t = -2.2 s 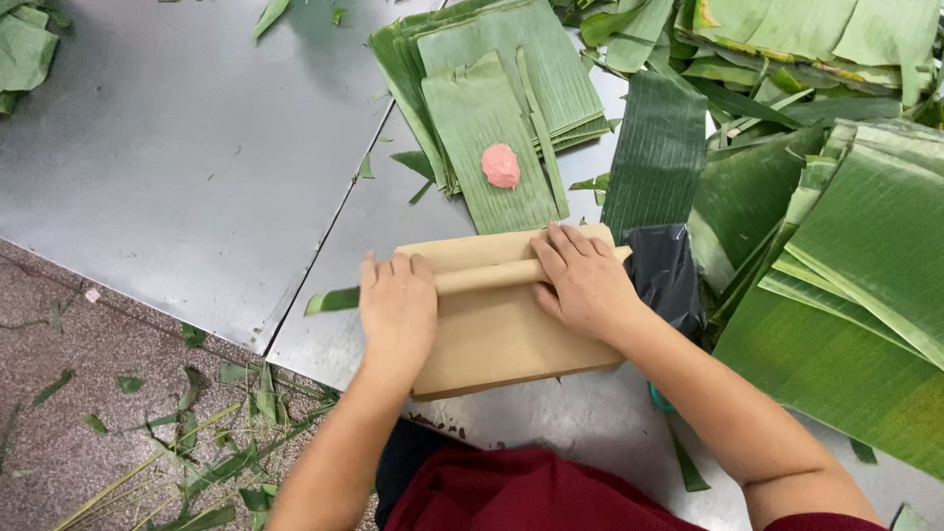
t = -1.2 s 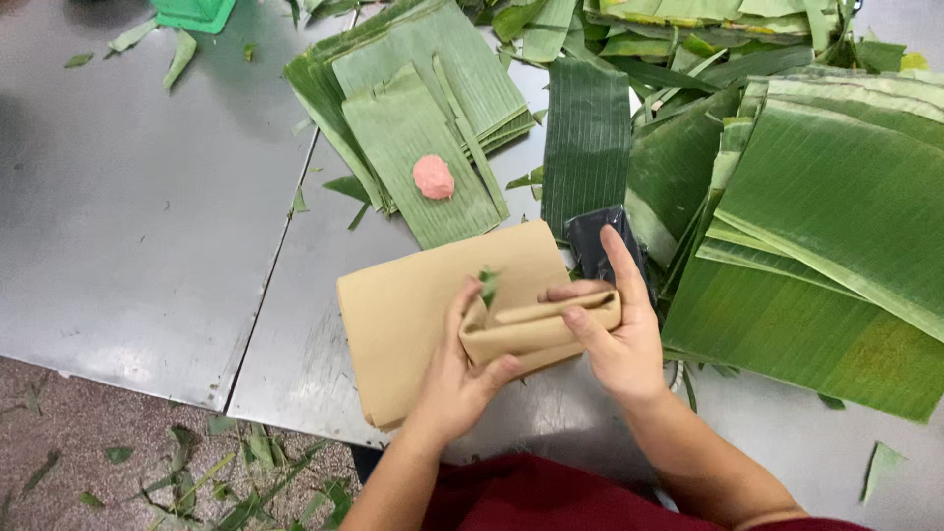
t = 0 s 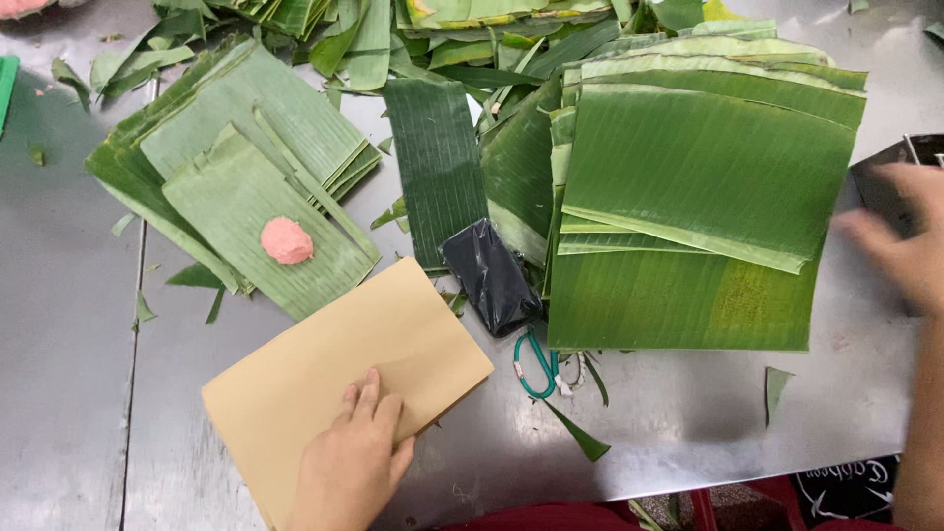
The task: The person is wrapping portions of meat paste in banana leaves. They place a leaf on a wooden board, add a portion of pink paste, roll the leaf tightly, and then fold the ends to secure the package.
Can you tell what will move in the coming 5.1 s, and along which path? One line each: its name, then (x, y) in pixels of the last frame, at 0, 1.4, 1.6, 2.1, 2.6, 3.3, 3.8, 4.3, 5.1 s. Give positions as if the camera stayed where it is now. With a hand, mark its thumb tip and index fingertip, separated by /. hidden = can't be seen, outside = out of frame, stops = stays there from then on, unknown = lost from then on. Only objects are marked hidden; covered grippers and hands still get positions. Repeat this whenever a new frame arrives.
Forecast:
brown wrapping paper sheet: (347, 376) (347, 376) (347, 376) (347, 376) (347, 376) (347, 376) (350, 449) (329, 399) (324, 401)
large dark green banana leaf: (701, 170) (373, 389) (370, 401) (384, 463) (373, 492) (344, 438) outside hidden hidden
pale green banana leaf piece: (268, 224) (272, 226) (267, 240) (278, 428) (290, 433) (346, 402) (317, 435) hidden hidden
pink meat paste portion: (286, 240) (286, 240) (287, 248) (300, 386) (329, 423) hidden hidden hidden hidden
left hand: (406, 439)/(392, 396) (332, 478)/(335, 423) (349, 494)/(323, 446) (319, 518)/(313, 480) (299, 519)/(301, 481) (363, 472)/(354, 444) (310, 510)/(304, 490) (268, 461)/(265, 443) (269, 458)/(260, 450)

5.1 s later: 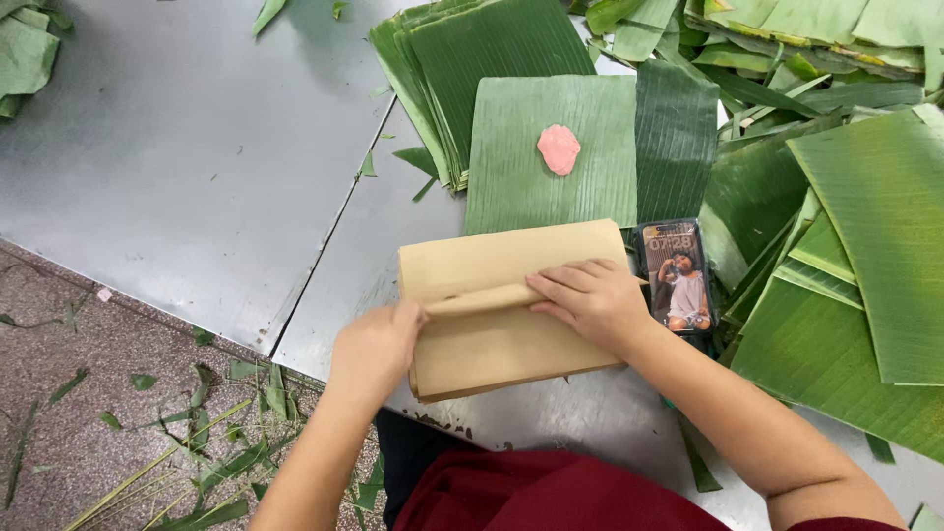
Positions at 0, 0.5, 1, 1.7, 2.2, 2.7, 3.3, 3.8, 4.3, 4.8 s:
brown wrapping paper sheet: (487, 299) (500, 269) (515, 319) (642, 334) hidden hidden hidden hidden hidden hidden
large dark green banana leaf: hidden (337, 316) (482, 296) hidden hidden hidden hidden hidden hidden hidden
large yellowish green banana leaf: (882, 243) (882, 243) (882, 243) (882, 243) (882, 243) (882, 243) (928, 214) (624, 161) (463, 308) (454, 331)
square pale green banana leaf: (553, 153) (553, 153) (553, 153) (553, 153) (553, 153) (553, 153) (553, 153) (553, 153) (537, 147) (452, 128)
left hand: (420, 325)/(415, 315) (421, 281)/(422, 266) (469, 299)/(473, 293) (601, 356)/(597, 311) (529, 370)/(537, 329) (497, 373)/(519, 339) (513, 381)/(512, 353) (501, 378)/(540, 353) (458, 384)/(471, 344) (442, 401)/(438, 360)
right hand: (534, 306)/(528, 272) (567, 247)/(564, 208) (576, 312)/(590, 233) (719, 319)/(710, 293) outside outside (913, 312)/(929, 266) (628, 319)/(593, 277) (447, 200)/(482, 195) (513, 251)/(526, 246)

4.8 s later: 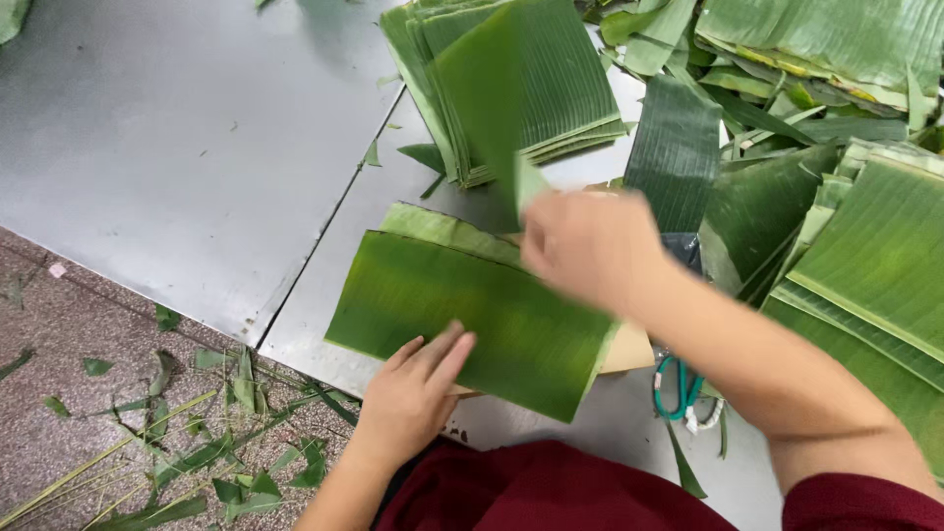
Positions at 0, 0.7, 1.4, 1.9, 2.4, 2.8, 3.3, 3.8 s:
large yellowish green banana leaf: (472, 317) (517, 281) (495, 294) (490, 277) (470, 309) (424, 309) (359, 308) (505, 306)
square pale green banana leaf: (490, 111) (511, 250) (506, 255) (514, 254) (505, 270) (508, 296) (525, 251) hidden
brown wrapping paper sheet: (628, 348) (515, 334) (510, 337) (509, 302) (517, 291) (526, 285) (537, 274) (552, 329)
left hand: (456, 387)/(458, 345) (469, 324)/(463, 293) (452, 356)/(439, 344) (455, 323)/(452, 310) (452, 317)/(447, 305) (443, 310)/(445, 296) (459, 270)/(455, 267) (483, 308)/(487, 301)
right hand: (544, 239)/(557, 235) (576, 328)/(576, 301) (562, 336)/(552, 317) (558, 306)/(545, 283) (546, 298)/(550, 261) (555, 301)/(549, 266) (595, 258)/(593, 218) (597, 325)/(614, 244)

